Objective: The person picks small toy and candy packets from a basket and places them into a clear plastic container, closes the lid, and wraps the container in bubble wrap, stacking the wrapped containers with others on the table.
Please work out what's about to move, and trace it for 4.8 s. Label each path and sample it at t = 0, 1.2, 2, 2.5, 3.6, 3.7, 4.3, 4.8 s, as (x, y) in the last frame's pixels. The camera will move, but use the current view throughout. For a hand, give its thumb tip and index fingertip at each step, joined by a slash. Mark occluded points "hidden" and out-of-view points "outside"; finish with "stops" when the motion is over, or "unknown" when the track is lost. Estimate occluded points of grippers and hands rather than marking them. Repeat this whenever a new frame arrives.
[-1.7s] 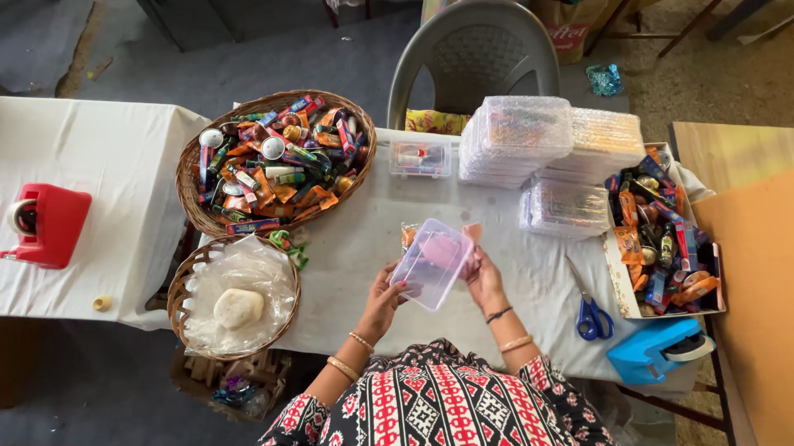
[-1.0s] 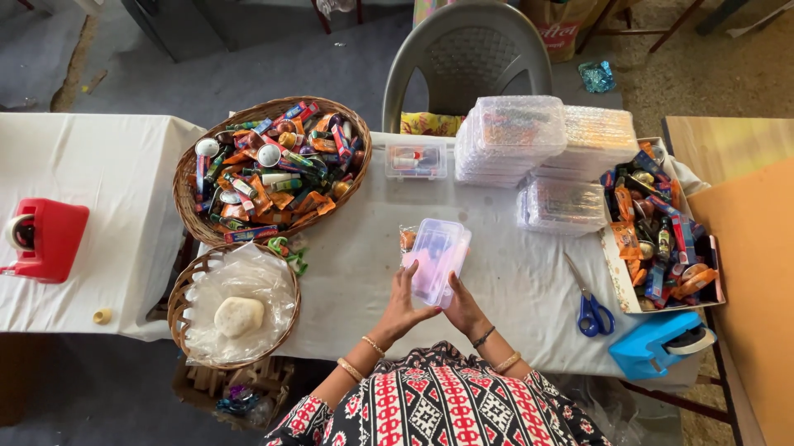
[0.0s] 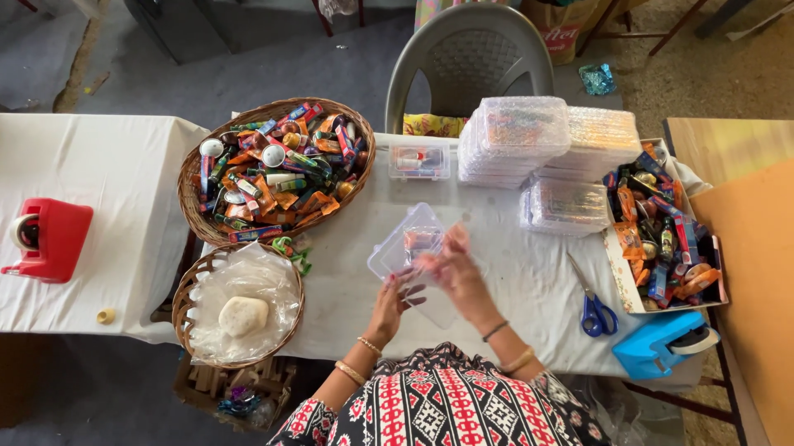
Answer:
clear plastic hinged container: (416, 258) (414, 282) (395, 291) (385, 291) (425, 256) (434, 249) (435, 241) (435, 241)
pink cloth: (444, 249) (437, 263) (507, 267) (517, 267) stops
clear bag of miniature packets: (423, 244) (423, 244) (423, 244) (423, 244) (513, 231) (520, 229) (445, 259) (448, 256)
left hand: (393, 276)/(412, 269) (397, 291)/(410, 286) (366, 278)/(379, 278) (370, 295)/(337, 275) (402, 283)/(400, 254) (410, 274)/(410, 245) (413, 286)/(413, 256) (432, 270)/(431, 247)
right hand: (438, 274)/(439, 262) (443, 280)/(436, 264) (517, 276)/(516, 268) (455, 242)/(472, 226) (521, 240)/(524, 239) (530, 239)/(533, 238) (460, 253)/(460, 253) (462, 249)/(466, 234)

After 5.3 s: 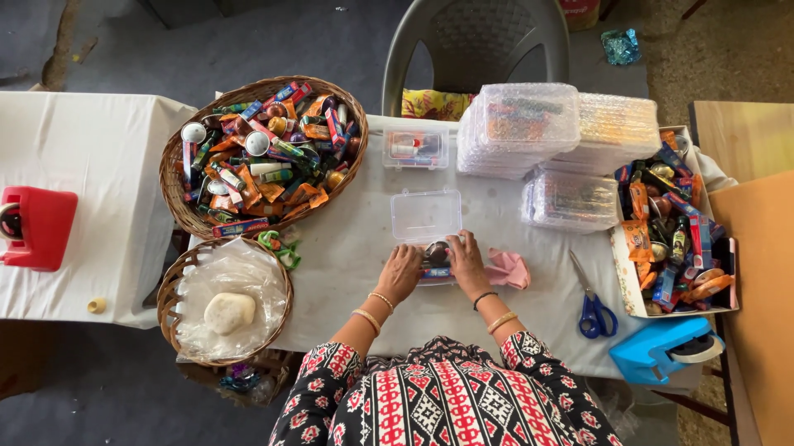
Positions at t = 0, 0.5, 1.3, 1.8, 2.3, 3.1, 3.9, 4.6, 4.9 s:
clear plastic hinged container: (427, 233) (427, 233) (427, 233) (427, 233) (427, 233) (427, 233) (427, 233) (428, 249) (430, 262)
left hand: (420, 271)/(418, 255) (420, 273)/(421, 244) (430, 283)/(412, 245) (422, 286)/(414, 245) (424, 285)/(415, 245) (423, 285)/(414, 244) (426, 278)/(416, 251) (405, 231)/(398, 220) (411, 287)/(412, 259)
right hand: (447, 250)/(447, 236) (429, 256)/(426, 244) (453, 270)/(440, 245) (457, 262)/(440, 246) (458, 257)/(449, 243) (459, 262)/(457, 242) (460, 273)/(459, 251) (460, 277)/(460, 259) (477, 264)/(471, 261)

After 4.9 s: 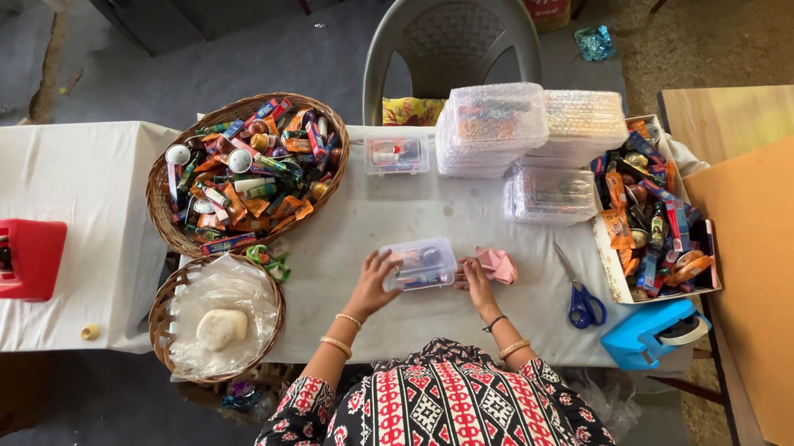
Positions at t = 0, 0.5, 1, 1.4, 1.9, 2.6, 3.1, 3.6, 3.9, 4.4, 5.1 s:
clear plastic hinged container: (418, 265) (418, 267) (416, 266) (418, 268) (420, 261) (437, 262) (433, 260) (446, 256) (410, 216) (393, 149) (399, 151)
pink cloth: (496, 265) (496, 265) (496, 265) (496, 265) (496, 265) (408, 248) (473, 244) (431, 283) (461, 277) (478, 286) (480, 286)
clear bag of miniature packets: (419, 266) (419, 266) (419, 266) (418, 269) (419, 262) (450, 261) (432, 261) (446, 256) (410, 217) (392, 149) (398, 152)
left hand: (400, 291)/(399, 263) (403, 296)/(405, 278) (401, 296)/(404, 276) (406, 302)/(402, 272) (396, 272)/(387, 257) (411, 265)/(407, 248) (400, 268)/(396, 248) (409, 261)/(409, 244) (381, 232)/(375, 216) (369, 160)/(361, 150) (376, 163)/(367, 153)
right hand: (465, 265)/(459, 263) (442, 292)/(448, 267) (444, 290)/(444, 269) (443, 291)/(446, 269) (451, 293)/(459, 268) (406, 265)/(404, 240) (476, 252)/(469, 243) (437, 260)/(429, 262) (461, 270)/(456, 264) (480, 299)/(485, 287) (482, 299)/(489, 282)

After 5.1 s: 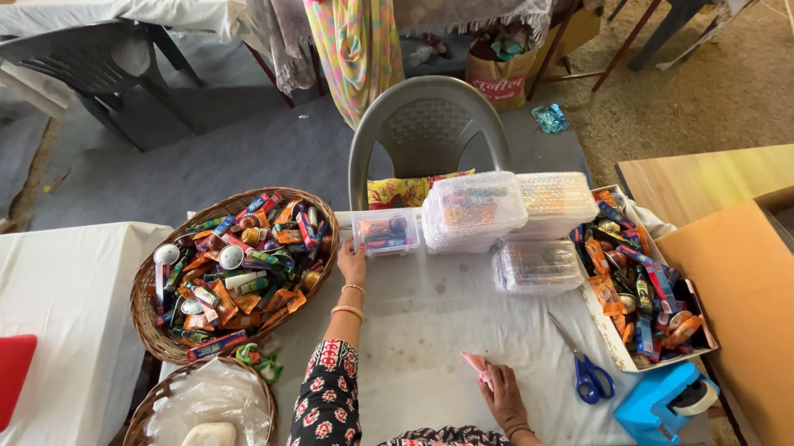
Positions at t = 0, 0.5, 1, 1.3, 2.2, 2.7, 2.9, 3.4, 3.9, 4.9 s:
pink cloth: (478, 367) (477, 364) (481, 370) (534, 348) (623, 320) (606, 313) (566, 340) (535, 359) (474, 371) (476, 384)
small orange packet: hidden hidden hidden hidden hidden hidden (567, 328) (484, 387) (478, 364) (480, 361)
left hand: (363, 244)/(354, 235) (401, 358)/(391, 330) (390, 445)/(391, 409) outside/(384, 411) outside/(383, 415) (393, 436)/(392, 420) (439, 399)/(438, 382) (474, 379)/(476, 373) (479, 367)/(479, 354) (459, 350)/(477, 337)
right hand: (481, 381)/(487, 362) (481, 379)/(484, 362) (485, 383)/(488, 367) (538, 358)/(545, 346) (641, 328)/(641, 319) (621, 324)/(630, 303) (578, 347)/(572, 329) (546, 374)/(550, 359) (479, 398)/(475, 385) (482, 412)/(478, 381)

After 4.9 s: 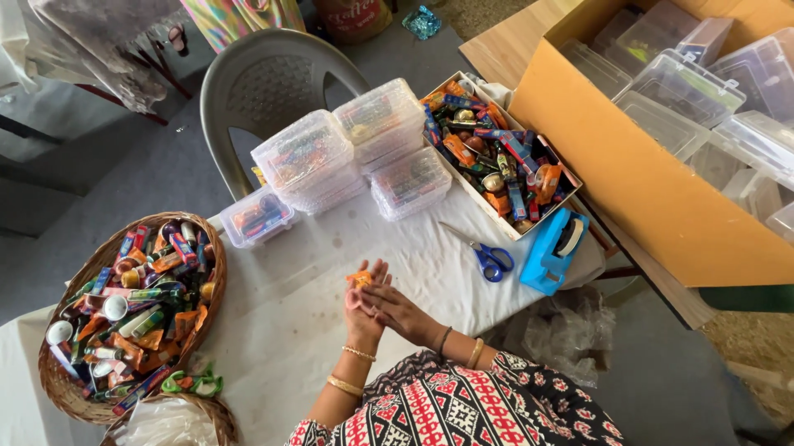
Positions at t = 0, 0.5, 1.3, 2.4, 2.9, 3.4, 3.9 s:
pink cloth: (366, 301) (479, 239) (513, 249) (399, 317) (459, 267) (531, 208) (525, 192)
small orange packet: (361, 280) (330, 311) (317, 302) stops
miniature blue toothpaste box: hidden hidden (489, 227) (384, 320) (287, 310) (296, 309) (298, 306)
left hand: (351, 279)/(367, 261) (324, 299)/(324, 294) (380, 294)/(373, 275) (379, 317)/(374, 315) (287, 320)/(280, 328) (308, 322)/(285, 323) (316, 331)/(290, 327)
right hand: (374, 321)/(358, 298) (488, 242)/(484, 236) (516, 237)/(510, 231) (400, 323)/(394, 313) (462, 269)/(459, 264) (535, 208)/(535, 209) (518, 188)/(529, 181)

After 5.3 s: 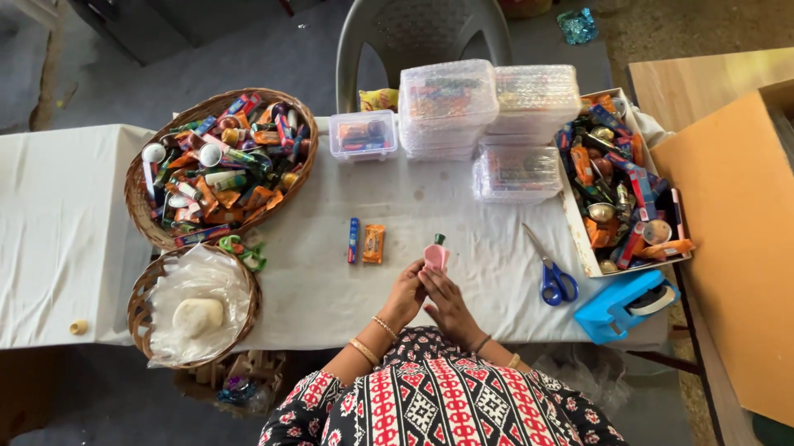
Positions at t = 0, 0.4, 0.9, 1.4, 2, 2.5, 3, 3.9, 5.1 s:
pink cloth: (435, 258) (424, 251) (409, 294) (465, 310) (503, 301) (672, 256) (657, 250) (636, 262) (385, 286)
miniature dark green bottle: (438, 247) (433, 264) (353, 239) (345, 236) stops
left hand: (426, 273)/(434, 258) (434, 284)/(436, 266) (360, 251)/(351, 238) (347, 244)/(333, 237) (336, 270)/(325, 269) (339, 285)/(330, 284) (348, 289)/(341, 286) (348, 289)/(347, 285) (379, 268)/(394, 281)
right hand: (424, 300)/(423, 271) (446, 240)/(430, 233) (409, 288)/(402, 283) (465, 303)/(462, 296) (500, 291)/(498, 299) (665, 245)/(694, 234) (648, 242)/(668, 239) (661, 243)/(654, 241) (387, 292)/(383, 278)

